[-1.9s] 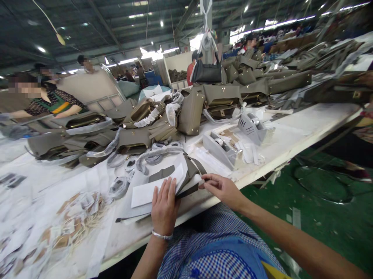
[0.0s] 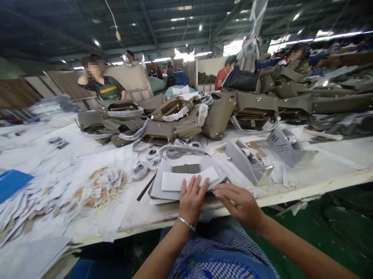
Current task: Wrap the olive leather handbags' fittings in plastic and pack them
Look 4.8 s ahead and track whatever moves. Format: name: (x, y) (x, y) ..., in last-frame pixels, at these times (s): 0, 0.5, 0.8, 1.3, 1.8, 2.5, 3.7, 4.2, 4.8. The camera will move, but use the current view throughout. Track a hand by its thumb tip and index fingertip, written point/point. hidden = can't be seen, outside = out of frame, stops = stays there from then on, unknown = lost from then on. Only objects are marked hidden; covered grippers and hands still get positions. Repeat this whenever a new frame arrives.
olive leather handbag with white foam and paper padding: (185, 178) (192, 183) (192, 183) (190, 179) (185, 174) (185, 175) stops
translucent white wrapping strip: hidden hidden (207, 162) (202, 148) (204, 163) (210, 184) (211, 179) stops
left hand: (203, 193)/(209, 181) (209, 201)/(215, 190) (209, 202)/(215, 191) (206, 194)/(211, 183) (202, 188)/(206, 177) (204, 191)/(208, 178) (203, 191)/(210, 178) (204, 192)/(211, 179) (210, 190)/(210, 179)
right hand: (219, 198)/(210, 194) (207, 162)/(208, 163) (206, 169)/(206, 165) (202, 137)/(201, 137) (210, 172)/(206, 171) (199, 169)/(196, 165) (220, 208)/(212, 204) (223, 212)/(216, 203) (223, 198)/(212, 190)

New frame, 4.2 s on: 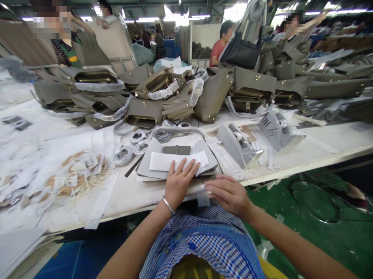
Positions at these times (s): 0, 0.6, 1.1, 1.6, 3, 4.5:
right hand: (211, 196)/(204, 188) (212, 182)/(200, 175) (209, 196)/(199, 193) (215, 207)/(201, 203) (195, 158)/(199, 156) (274, 162)/(271, 167)

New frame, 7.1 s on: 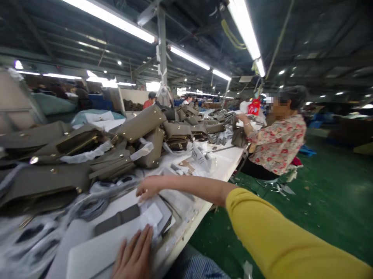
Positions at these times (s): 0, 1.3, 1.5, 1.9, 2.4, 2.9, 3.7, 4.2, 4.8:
olive leather handbag with white foam and paper padding: (119, 236) (119, 235) (121, 235) (117, 229) (84, 221) (55, 224) (96, 216) (127, 228) (125, 245)
translucent white wrapping strip: (152, 219) (147, 213) (149, 218) (143, 210) (92, 203) (57, 206) (108, 193) (151, 201) hidden
translucent white wrapping strip: hidden hidden hidden hidden hidden (170, 219) outside outside (99, 242)
left hand: (141, 253)/(154, 228) outside/(106, 252) outside/(103, 255) outside/(96, 254) outside/(30, 267) (56, 278)/outside outside/(51, 258) (115, 277)/(125, 248) outside/(131, 262)
right hand: (141, 206)/(139, 200) (154, 239)/(136, 236) (152, 260)/(140, 261) outside (174, 204)/(169, 197) (164, 222)/(163, 223) (111, 278)/(102, 252) (125, 230)/(115, 232) (86, 240)/(93, 231)

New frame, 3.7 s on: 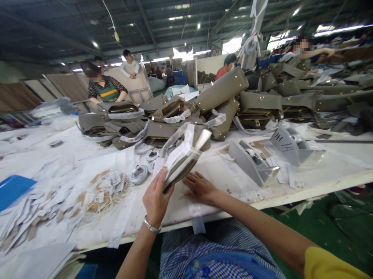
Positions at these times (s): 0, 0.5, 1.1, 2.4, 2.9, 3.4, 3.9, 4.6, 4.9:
olive leather handbag with white foam and paper padding: (182, 159) (197, 176) (196, 185) (201, 181) (201, 181) (197, 180) (192, 183) (199, 183) (204, 182)
translucent white wrapping strip: (189, 147) (218, 166) hidden (223, 174) (218, 177) hidden hidden (222, 171) (222, 179)
translucent white wrapping strip: (197, 215) (198, 223) (179, 175) (182, 173) (190, 188) (189, 185) (187, 190) stops
left hand: (170, 184)/(165, 169) (189, 198)/(196, 186) (191, 209)/(199, 196) (192, 208)/(198, 194) (187, 206)/(188, 195) (187, 208)/(192, 194) (186, 207)/(192, 195) (189, 207)/(193, 195) (191, 207)/(194, 194)
right hand: (186, 197)/(182, 181) (198, 176)/(192, 173) (174, 170)/(177, 168) (185, 168)/(180, 166) (197, 201)/(186, 200) (190, 176)/(187, 171) (180, 176)/(182, 180) (181, 174)/(176, 170) (211, 226)/(200, 219)

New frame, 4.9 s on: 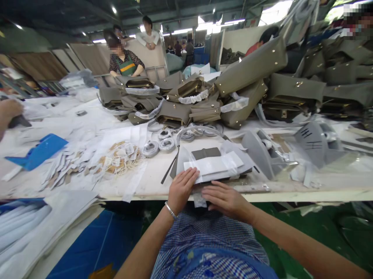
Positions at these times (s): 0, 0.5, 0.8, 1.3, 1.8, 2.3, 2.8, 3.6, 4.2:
translucent white wrapping strip: (192, 168) (199, 207) (201, 210) (197, 184) (192, 170) stops
left hand: (195, 183)/(199, 172) (196, 184)/(200, 172) (194, 183)/(200, 173) (194, 185)/(199, 173) (191, 188)/(195, 180) (191, 187)/(198, 175) stops
right hand: (211, 201)/(201, 194) (208, 210)/(196, 207) (211, 213)/(198, 211) (206, 191)/(196, 190) (194, 169)/(195, 169) (193, 166)/(196, 165) (233, 155)/(230, 149) unknown

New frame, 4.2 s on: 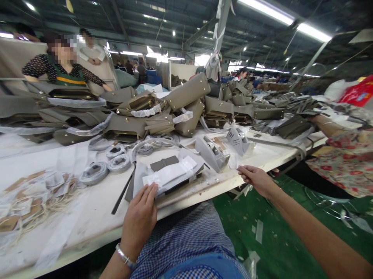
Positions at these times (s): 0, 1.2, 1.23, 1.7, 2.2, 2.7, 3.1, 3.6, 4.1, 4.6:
olive leather handbag with white foam and paper padding: (168, 172) (168, 170) (167, 170) (167, 170) (166, 171) (165, 171) (160, 174) (162, 174) (161, 172) (162, 171)
translucent white wrapping strip: (188, 165) (188, 163) (188, 163) (187, 163) (187, 164) (184, 164) (181, 165) (177, 166) stops
left hand: (152, 202)/(158, 184) (151, 199)/(158, 182) (152, 199)/(158, 182) (152, 199)/(158, 182) (151, 201)/(155, 181) (145, 204)/(153, 183) (145, 206)/(151, 183) (145, 206)/(150, 184) (145, 206)/(150, 183) (146, 206)/(155, 185)
right hand: (239, 168)/(238, 172) (252, 168)/(250, 173) (252, 170)/(251, 175) (240, 178)/(239, 180) (248, 177)/(243, 174) (203, 180)/(202, 177) (163, 178)/(166, 174) (150, 174)/(151, 170) (147, 173)/(148, 169) (146, 173)/(148, 171)

